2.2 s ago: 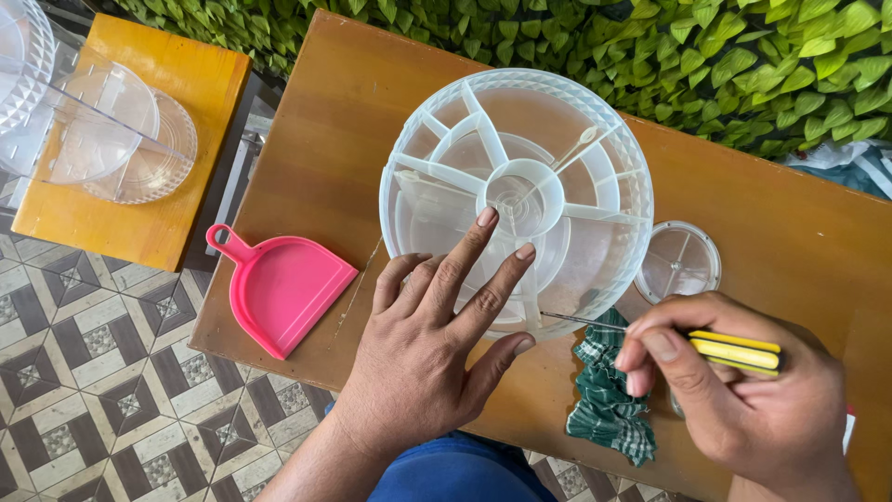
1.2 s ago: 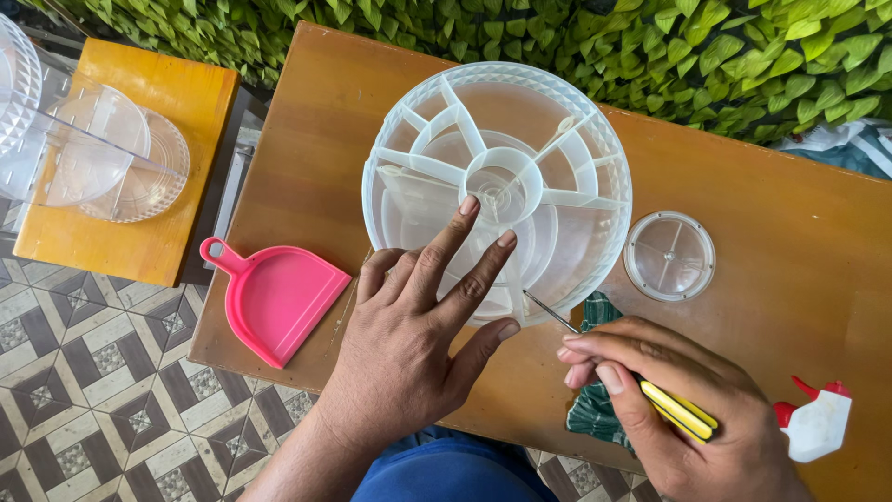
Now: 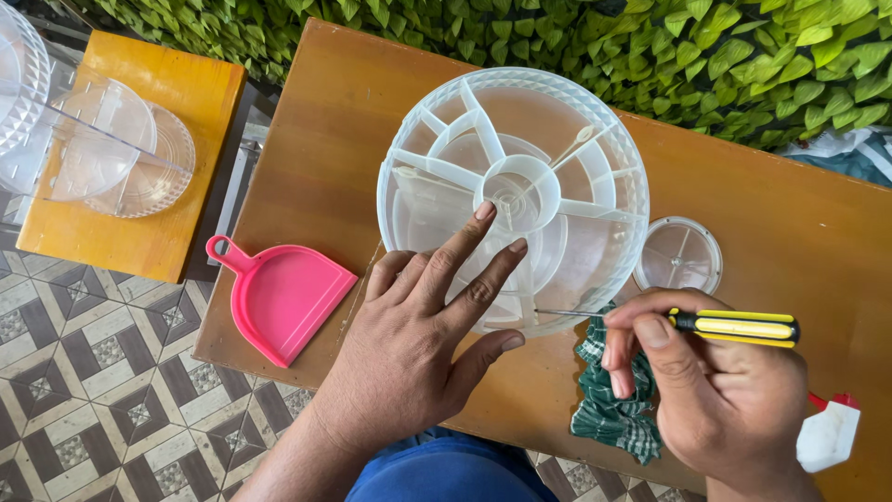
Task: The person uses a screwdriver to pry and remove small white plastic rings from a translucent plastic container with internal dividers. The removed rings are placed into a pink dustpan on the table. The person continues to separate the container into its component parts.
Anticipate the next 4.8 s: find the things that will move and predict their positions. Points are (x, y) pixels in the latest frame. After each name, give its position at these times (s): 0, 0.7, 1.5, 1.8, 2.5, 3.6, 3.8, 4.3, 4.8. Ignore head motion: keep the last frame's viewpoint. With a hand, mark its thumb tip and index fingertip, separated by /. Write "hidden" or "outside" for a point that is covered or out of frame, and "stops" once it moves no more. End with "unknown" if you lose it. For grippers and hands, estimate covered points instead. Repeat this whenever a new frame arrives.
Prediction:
yellow and black screwdriver: (676, 319) (587, 333) (600, 402) (587, 408) (577, 430) (596, 428) (609, 416) (637, 377) (648, 346)
left hand: (516, 340)/(519, 243) (514, 344)/(519, 245) (397, 259)/(383, 144) (396, 269)/(382, 150) (386, 269)/(387, 149) (521, 354)/(530, 283) (514, 357)/(521, 313) (529, 355)/(534, 328) (509, 358)/(507, 340)
right hand: (646, 319)/(619, 320) (563, 343)/(565, 321) (575, 388)/(564, 349) (559, 387)/(549, 344) (546, 377)/(546, 348) (574, 366)/(560, 350) (578, 362)/(559, 343) (597, 342)/(582, 337) (615, 332)/(587, 337)

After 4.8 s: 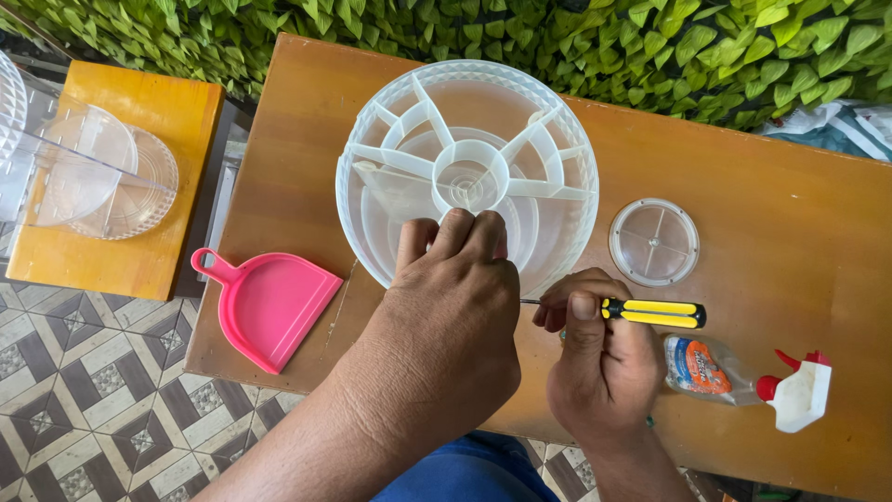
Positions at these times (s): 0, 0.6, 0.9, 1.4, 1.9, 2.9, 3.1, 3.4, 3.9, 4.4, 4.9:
yellow and black screwdriver: (613, 308) (669, 260) (648, 265) (641, 268) (637, 271) (657, 278) (674, 285) (740, 262) (782, 194) (699, 268) (706, 243)
round translucent container with white dividers: (467, 187) (469, 186) (476, 184) (474, 187) (472, 184) (465, 181) (465, 181) (465, 181) (465, 181) (469, 188) (479, 208)
left hand: (482, 331)/(481, 314) (485, 342)/(478, 322) (494, 338)/(487, 299) (498, 336)/(498, 298) (503, 332)/(512, 308) (249, 307)/(243, 299) (265, 305)/(261, 301) (276, 310)/(273, 302) (271, 287)/(272, 273) (327, 172)/(366, 166) (380, 280)/(381, 259)
right hand: (580, 296)/(557, 305) (648, 242)/(608, 258) (627, 253)/(592, 263) (621, 255)/(585, 264) (615, 256)/(581, 265) (641, 267)/(602, 266) (662, 273)/(629, 267) (727, 243)/(688, 245) (769, 178)/(721, 196) (695, 252)/(647, 261) (694, 225)/(657, 230)

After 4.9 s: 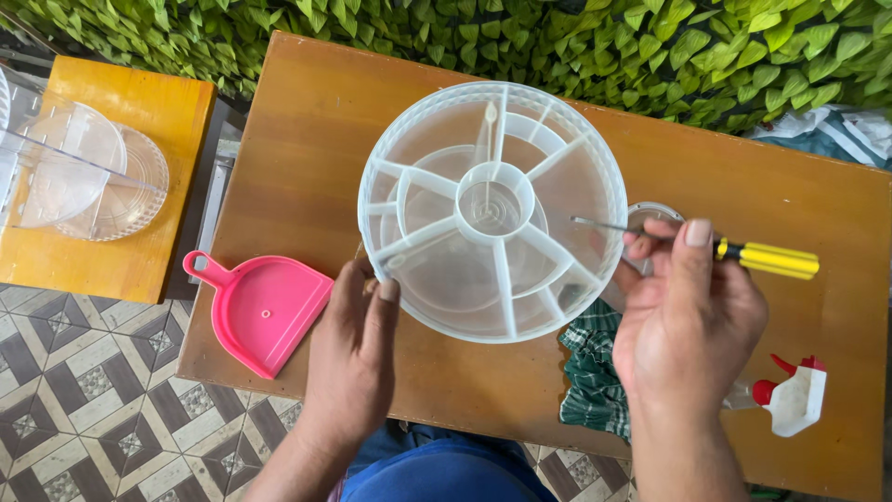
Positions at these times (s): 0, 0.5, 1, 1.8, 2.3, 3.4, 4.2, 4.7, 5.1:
yellow and black screwdriver: (714, 247) (698, 48) (765, 251) (614, 330) (567, 377) (625, 268) (556, 263) (675, 278) (642, 287)
round translucent container with white dividers: (492, 211) (528, 183) (536, 172) (534, 175) (531, 174) (530, 174) (526, 171) (520, 167) (528, 171)
left hand: (391, 281)/(389, 260) (528, 313)/(512, 268) (475, 309)/(444, 227) (501, 311)/(516, 244) (501, 305)/(514, 245) (509, 312)/(515, 243) stops
right hand: (702, 229)/(665, 234) (675, 34)/(643, 65) (733, 239)/(689, 256) (569, 312)/(573, 303) (546, 343)/(545, 319) (579, 261)/(574, 265) (551, 290)/(540, 284) (583, 276)/(573, 272) (568, 287)/(558, 281)

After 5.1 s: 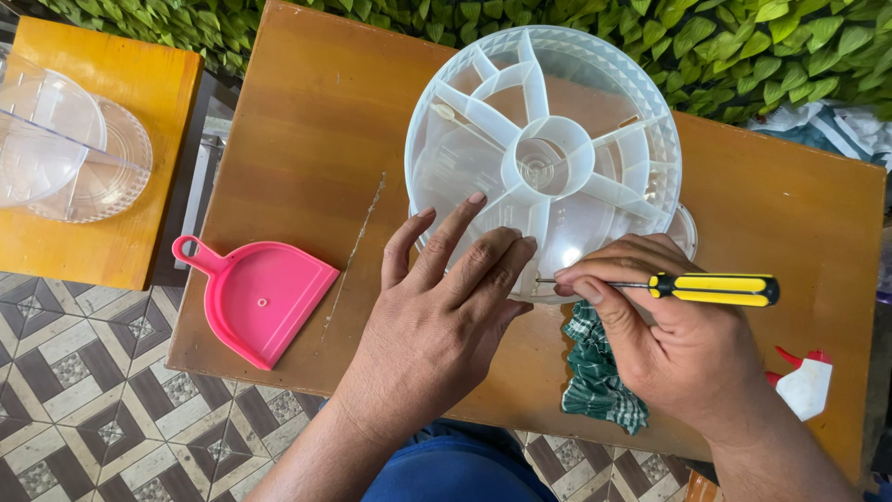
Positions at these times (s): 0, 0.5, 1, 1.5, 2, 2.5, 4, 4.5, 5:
yellow and black screwdriver: (659, 286) (571, 272) (617, 312) (608, 371) (583, 379) (565, 383) (757, 447) (574, 411) (568, 364)
small white plastic ring: hidden hidden hidden hidden hidden hidden hidden (390, 405) (237, 314)
left hand: (522, 308)/(529, 242) (523, 307)/(526, 244) (521, 308)/(528, 242) (517, 307)/(528, 246) (516, 309)/(529, 252) (518, 308)/(525, 251) (560, 394)/(568, 333) (421, 386)/(419, 374) (252, 303)/(239, 308)
right hand: (582, 285)/(571, 278) (541, 290)/(545, 278) (560, 304)/(554, 277) (561, 323)/(550, 299) (548, 314)/(545, 293) (555, 321)/(544, 289) (648, 395)/(638, 368) (530, 402)/(511, 391) (540, 352)/(528, 342)

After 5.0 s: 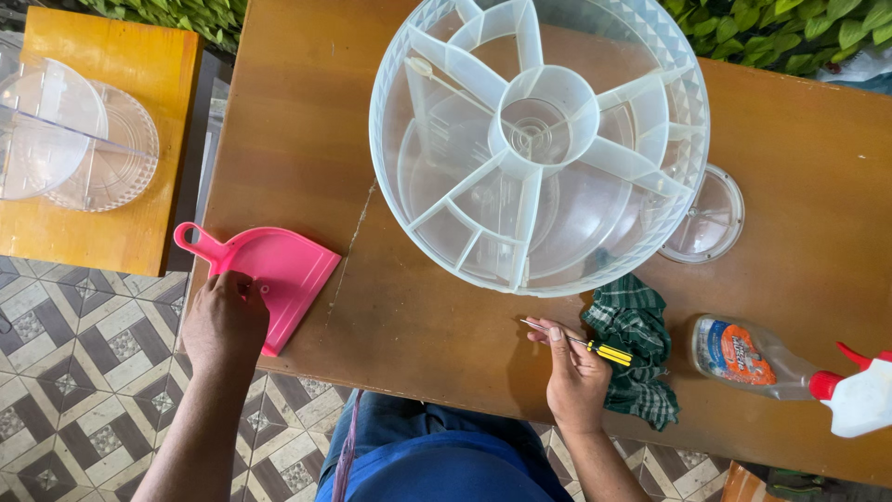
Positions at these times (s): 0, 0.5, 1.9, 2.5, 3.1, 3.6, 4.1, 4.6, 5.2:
yellow and black screwdriver: (585, 344) (581, 343) (582, 341) (593, 345) (772, 477) (508, 331) (449, 334) (389, 392) (458, 451)
round translucent container with white dividers: (538, 132) (538, 132) (522, 135) (505, 184) (506, 214) (499, 216) (501, 209) (506, 215) (507, 220)
left hand: (257, 284)/(246, 288) (277, 294)/(255, 261) (426, 283)/(430, 265) (493, 310)/(505, 286) (320, 305)/(342, 281) (356, 279)/(371, 321) (361, 276)/(371, 320) (372, 283)/(380, 324) (375, 292)/(375, 337)
right hand: (555, 331)/(543, 321) (551, 330)/(539, 320) (554, 327)/(543, 317) (560, 330)/(551, 322) (726, 416)/(705, 391) (431, 339)/(424, 324) (395, 340)/(397, 328) (420, 387)/(384, 339) (424, 391)/(410, 357)

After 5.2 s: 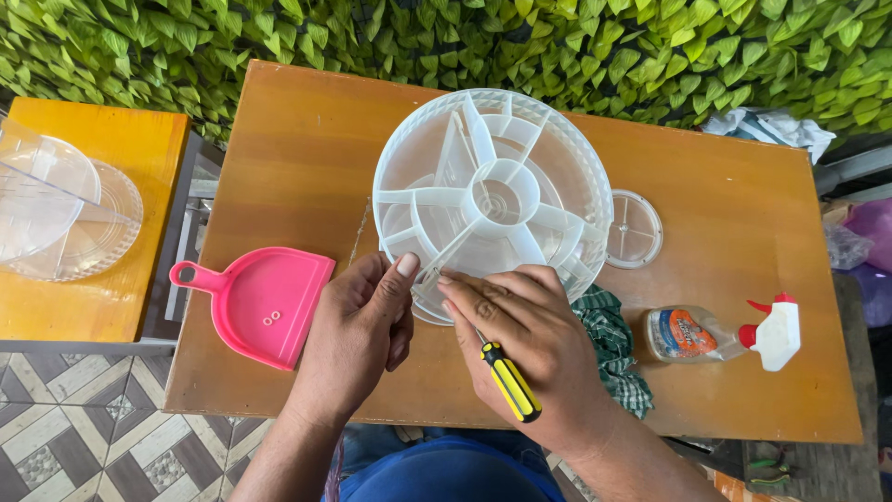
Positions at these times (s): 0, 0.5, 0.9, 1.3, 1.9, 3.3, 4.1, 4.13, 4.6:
yellow and black screwdriver: (491, 353) (469, 392) (490, 383) (603, 403) (634, 394) (585, 377) (521, 320) (523, 318) (516, 310)
round translucent container with white dividers: (493, 208) (493, 209) (493, 208) (489, 210) (476, 218) (483, 217) (468, 229) (477, 229) (502, 231)
left hand: (405, 259)/(404, 303) (408, 261)/(406, 306) (409, 267)/(362, 227) (411, 298)/(399, 282) (375, 378)/(385, 350) (417, 365)/(410, 347) (265, 339)/(256, 336) (265, 339)/(258, 335) (273, 334)/(261, 311)
right hand: (457, 317)/(447, 282) (447, 325)/(442, 298) (449, 324)/(438, 300) (544, 336)/(540, 312) (595, 360)/(586, 342) (553, 359)/(544, 346) (513, 351)/(516, 356) stops

